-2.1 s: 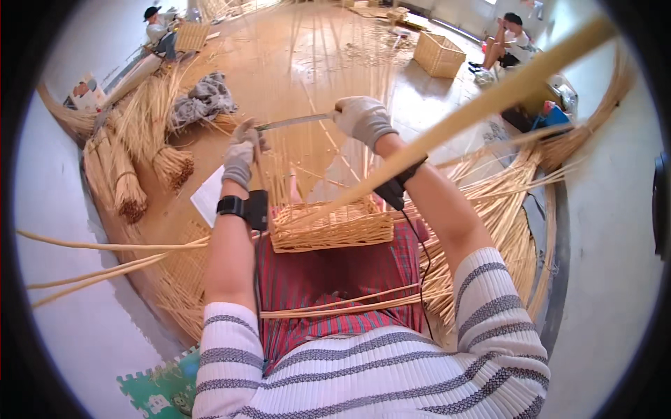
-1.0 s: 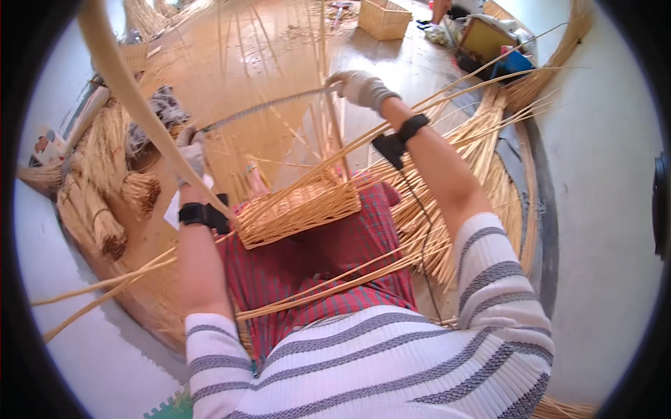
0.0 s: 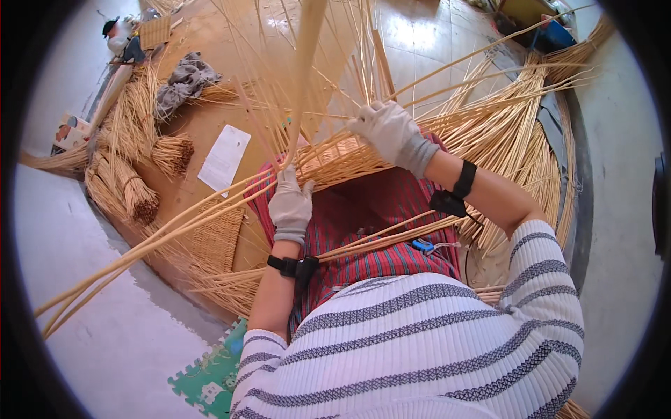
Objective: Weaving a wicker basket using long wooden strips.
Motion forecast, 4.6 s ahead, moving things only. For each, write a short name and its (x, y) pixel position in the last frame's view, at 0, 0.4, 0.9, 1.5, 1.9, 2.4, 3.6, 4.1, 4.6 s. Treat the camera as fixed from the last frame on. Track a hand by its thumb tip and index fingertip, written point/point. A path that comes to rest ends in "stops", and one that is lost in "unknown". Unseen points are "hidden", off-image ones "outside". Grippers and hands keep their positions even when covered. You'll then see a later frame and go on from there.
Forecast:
long wicker strip: (461, 89) (453, 201) (446, 116) (318, 70) (323, 86) (422, 156) (412, 131) (442, 115) (462, 115)
left hand: (311, 181)/(289, 157) (321, 180)/(298, 155) (323, 172)/(306, 162) (323, 182)/(297, 156) (323, 185)/(297, 161) (328, 180)/(321, 179) (323, 156)/(312, 164) (347, 149)/(342, 158) (345, 144)/(348, 157)
right hand: (365, 129)/(357, 124) (382, 189)/(377, 181) (376, 154)/(385, 147) (285, 117)/(287, 107) (275, 132)/(276, 125) (376, 164)/(378, 159) (339, 150)/(333, 145) (386, 113)/(387, 108) (331, 63)/(336, 52)

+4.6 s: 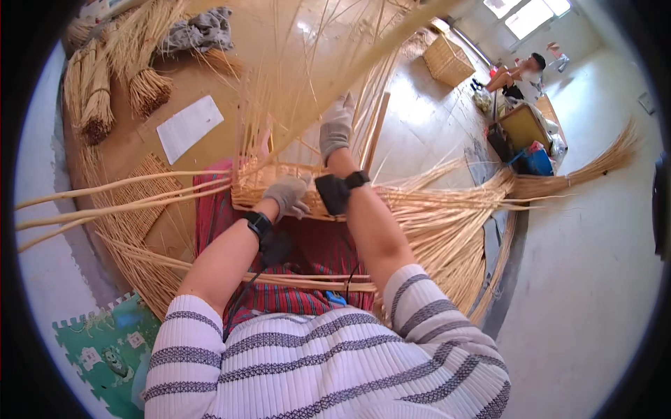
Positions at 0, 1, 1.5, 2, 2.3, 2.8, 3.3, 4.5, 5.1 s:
rectangular wicker basket in progress: (294, 191) (286, 192) (288, 197) (287, 195) (286, 202) (291, 200) (285, 198) (293, 199) (305, 203)
left hand: (297, 178)/(293, 190) (328, 186)/(327, 185) (327, 197)/(320, 168) (308, 196)/(315, 174) (318, 224)/(328, 178) (349, 224)/(359, 168) (353, 218)/(349, 174) (370, 183)/(369, 150) (275, 221)/(271, 197)
right hand: (324, 97)/(333, 89) (368, 139)/(376, 123) (349, 195)/(365, 162) (318, 206)/(338, 179) (341, 205)/(355, 173) (398, 189)/(401, 185) (336, 193)/(323, 192) (351, 174)/(360, 175) (367, 170)/(382, 165)

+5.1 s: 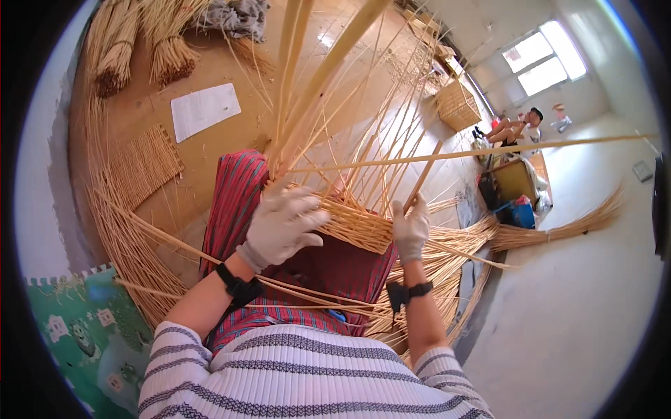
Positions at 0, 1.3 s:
thick long wicker strip: (327, 73) (398, 300)
left hand: (311, 227)/(319, 205) (269, 183)/(274, 164)
right hand: (396, 202)/(407, 200) (289, 236)/(304, 253)

